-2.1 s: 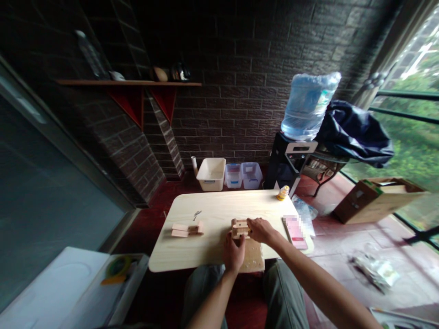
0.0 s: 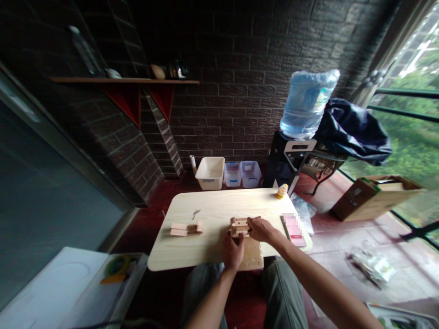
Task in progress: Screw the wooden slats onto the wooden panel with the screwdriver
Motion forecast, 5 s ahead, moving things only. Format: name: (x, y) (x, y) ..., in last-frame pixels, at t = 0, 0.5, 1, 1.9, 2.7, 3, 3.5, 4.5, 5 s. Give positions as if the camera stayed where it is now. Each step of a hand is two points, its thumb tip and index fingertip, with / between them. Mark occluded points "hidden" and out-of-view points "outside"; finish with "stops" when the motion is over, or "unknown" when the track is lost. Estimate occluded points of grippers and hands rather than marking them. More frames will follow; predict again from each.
yellow and black screwdriver: hidden hidden hidden hidden hidden hidden hidden (270, 219) (274, 229)
right hand: (252, 231)/(249, 225) (249, 231)/(249, 225) (249, 232)/(249, 225) (248, 231)/(250, 226) (250, 231)/(249, 226) (250, 230)/(249, 226) (249, 231)/(251, 226) (270, 222)/(266, 220) (274, 234)/(269, 229)

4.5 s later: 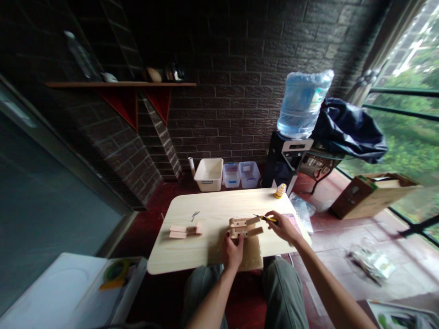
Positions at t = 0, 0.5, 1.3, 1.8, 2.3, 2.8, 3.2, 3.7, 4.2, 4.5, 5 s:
yellow and black screwdriver: (268, 219) (273, 229) (268, 228) stops
wooden panel with two slats: (246, 244) (246, 244) (246, 244) (246, 243) (246, 247) (245, 240) (244, 234) stops
left hand: (240, 235)/(232, 232) (239, 235)/(231, 232) (240, 235)/(231, 232) (240, 236)/(231, 232) (238, 247)/(232, 240) unknown
right hand: (268, 222)/(265, 220) (273, 234)/(269, 229) (267, 240)/(266, 231) (264, 237)/(267, 225) (255, 249)/(259, 237) (251, 250)/(257, 233) (257, 243)/(260, 230) (259, 243)/(258, 240) (257, 239)/(258, 237) stops

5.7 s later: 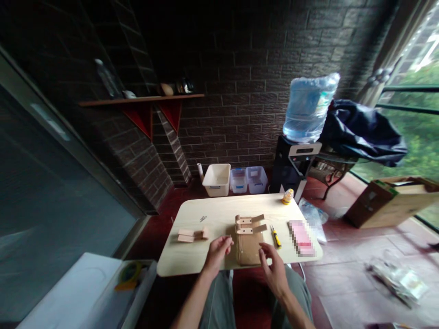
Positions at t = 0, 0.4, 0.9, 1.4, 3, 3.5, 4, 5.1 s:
small metal screw: (233, 242) (250, 271) (254, 284) (261, 284) (263, 230) hidden hidden hidden
left hand: (233, 239)/(232, 242) (251, 272)/(253, 266) (254, 285)/(252, 275) (259, 285)/(257, 279) (248, 241)/(237, 233) (232, 234)/(230, 226) (240, 235)/(243, 226) (246, 239)/(247, 229)
right hand: (262, 253)/(260, 247) (257, 285)/(253, 274) (260, 298)/(256, 283) (270, 295)/(263, 286) (267, 234)/(264, 233) (272, 252)/(269, 247) (273, 240)/(269, 243) (274, 243)/(270, 244)

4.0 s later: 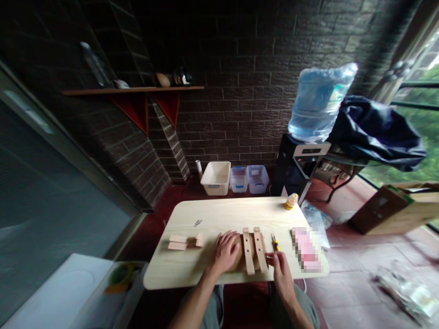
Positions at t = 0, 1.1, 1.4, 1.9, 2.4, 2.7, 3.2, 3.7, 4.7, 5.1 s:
yellow and black screwdriver: (275, 244) (275, 244) (275, 244) (275, 244) (275, 244) (275, 244) (280, 262) (287, 286) outside outside
small metal screw: hidden hidden hidden hidden (255, 282) (253, 288) (241, 284) (242, 289) outside outside
left hand: (237, 246)/(240, 236) (243, 253)/(245, 240) (243, 256)/(245, 244) (240, 255)/(243, 249) (254, 283)/(257, 280) (248, 291)/(253, 290) (239, 288)/(240, 286) (241, 293)/(241, 288) outside outside
right hand: (275, 256)/(270, 257) (276, 259)/(270, 259) (276, 260)/(271, 261) (284, 272)/(279, 267) (260, 288)/(257, 285) (259, 296)/(255, 290) unknown

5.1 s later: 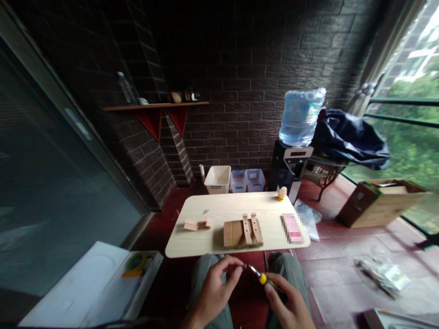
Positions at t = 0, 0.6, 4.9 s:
small metal screw: (246, 266) (247, 274) (264, 296)
left hand: (242, 268)/(244, 267) (245, 276)/(247, 276) (260, 293)/(263, 295)
right hand: (266, 287)/(259, 282) (269, 300)/(263, 291) unknown

